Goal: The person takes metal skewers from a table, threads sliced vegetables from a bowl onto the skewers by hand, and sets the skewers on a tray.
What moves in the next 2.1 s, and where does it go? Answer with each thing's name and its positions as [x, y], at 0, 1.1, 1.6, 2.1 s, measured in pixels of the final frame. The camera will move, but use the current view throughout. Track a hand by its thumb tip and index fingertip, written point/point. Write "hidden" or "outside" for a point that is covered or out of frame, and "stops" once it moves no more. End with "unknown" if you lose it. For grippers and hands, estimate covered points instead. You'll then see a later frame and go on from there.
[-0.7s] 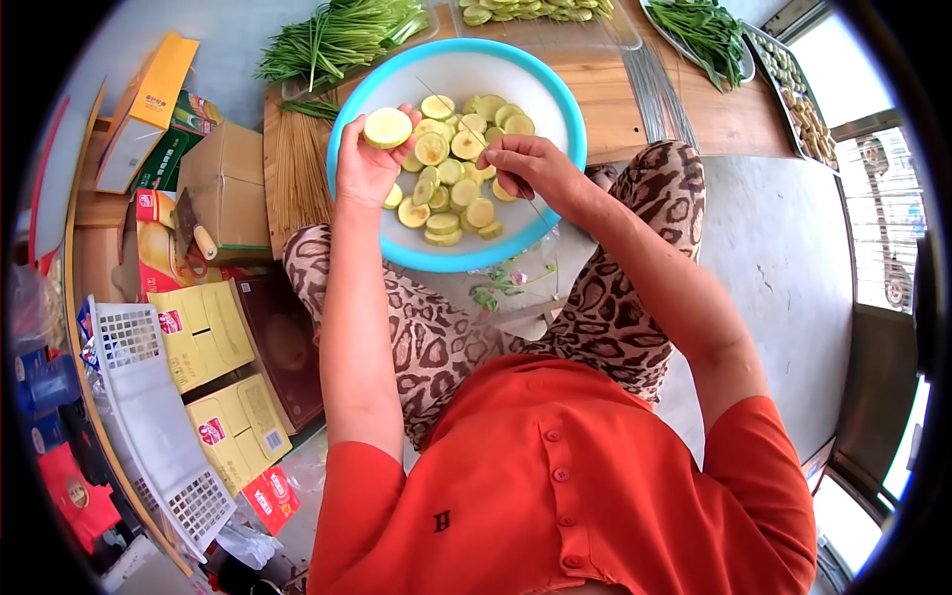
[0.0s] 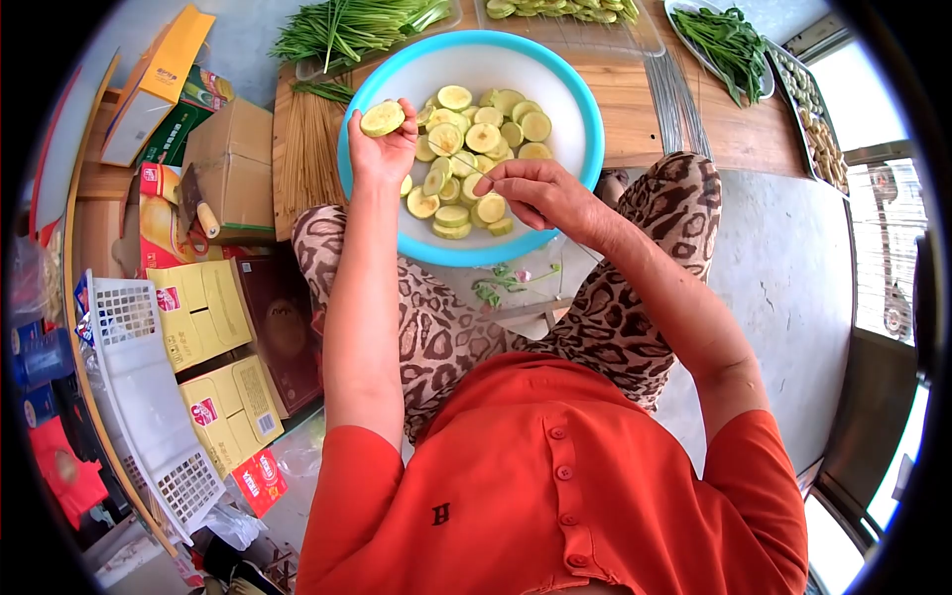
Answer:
round zucchini slice: [382, 119] [388, 120] [400, 120] [415, 121]
thin metal skewer: [492, 180] [491, 184] [488, 186] [501, 198]
left hand: [356, 112]/[390, 100] [362, 111]/[397, 101] [372, 108]/[413, 100] [383, 108]/[427, 101]
right hand: [501, 187]/[483, 197] [500, 188]/[483, 198] [491, 188]/[476, 198] [481, 181]/[465, 192]

